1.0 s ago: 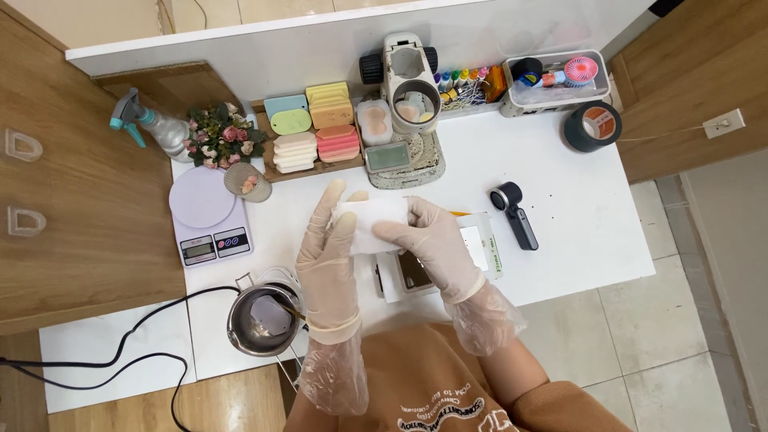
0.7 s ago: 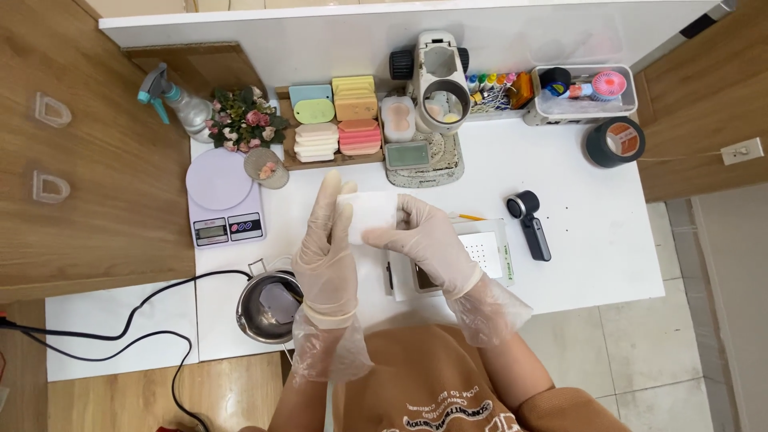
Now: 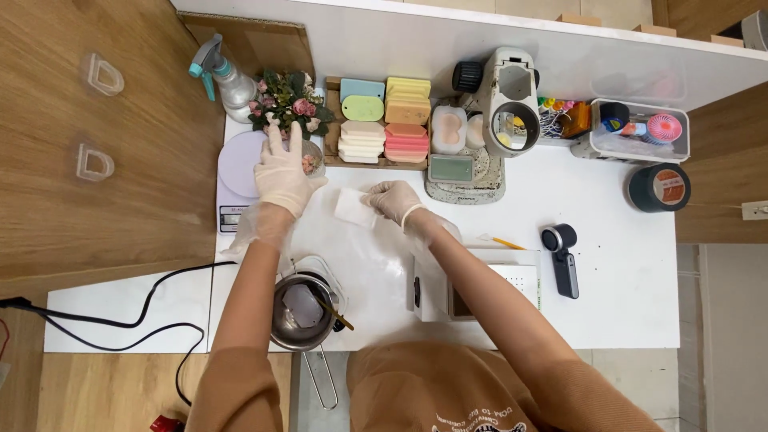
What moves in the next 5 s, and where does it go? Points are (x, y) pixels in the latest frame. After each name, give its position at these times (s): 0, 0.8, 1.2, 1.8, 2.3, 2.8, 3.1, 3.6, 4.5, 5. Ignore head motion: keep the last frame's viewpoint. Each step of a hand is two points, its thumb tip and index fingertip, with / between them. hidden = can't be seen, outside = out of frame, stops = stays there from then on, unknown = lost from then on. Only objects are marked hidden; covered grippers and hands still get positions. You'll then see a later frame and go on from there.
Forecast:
white folded tissue: (355, 208) (325, 194) (319, 193) (335, 188) (350, 184) stops
ribbed glass jar: (308, 160) (305, 157) (304, 158) (300, 156) (342, 165) stops
black handheld magnifier: (562, 256) (562, 256) (562, 256) (562, 256) (562, 256) (585, 240) (569, 228) (630, 232) (655, 254) outside
left hand: (325, 183)/(293, 123) (321, 164)/(296, 130) (321, 166)/(293, 133) (334, 168)/(301, 129) (422, 251)/(422, 231) (453, 265)/(447, 248) (452, 277)/(443, 258) (462, 276)/(442, 257) (509, 266)/(495, 245) (540, 251)/(535, 247)
right hand: (363, 199)/(367, 199) (327, 203)/(335, 195) (320, 211)/(330, 195) (402, 222)/(387, 207) (627, 271)/(607, 255) (598, 258)/(620, 246) (573, 245)/(586, 244) (632, 241)/(636, 236) (676, 274)/(699, 248) outside

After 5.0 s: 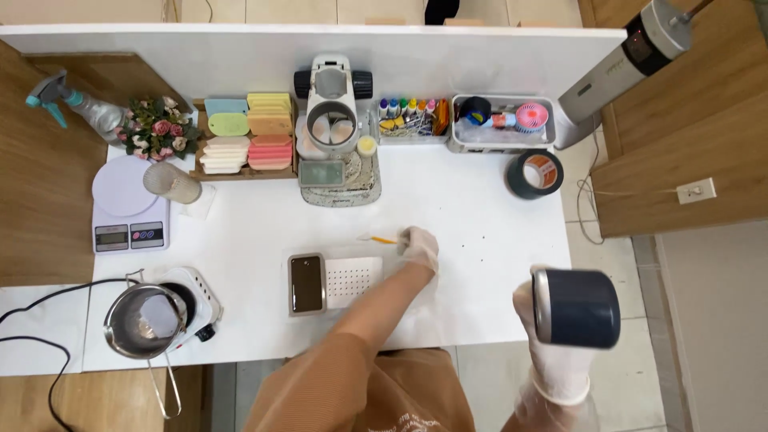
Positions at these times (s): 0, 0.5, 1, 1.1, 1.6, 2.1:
black handheld magnifier: (575, 308) (606, 278) (592, 260) (592, 266) (588, 269) (583, 260)
thin yellow-handled tool: (383, 240) (374, 246) (403, 183) (399, 156) (382, 148) (389, 141)
left hand: (418, 252)/(417, 248) (400, 256)/(400, 254) (440, 193)/(438, 188) (438, 165)/(436, 160) (423, 145)/(422, 148) (423, 143)/(418, 139)
right hand: (517, 285)/(525, 287) (552, 271)/(574, 256) (547, 258)/(564, 253) (547, 262)/(565, 255) (545, 270)/(562, 264) (545, 264)/(556, 260)

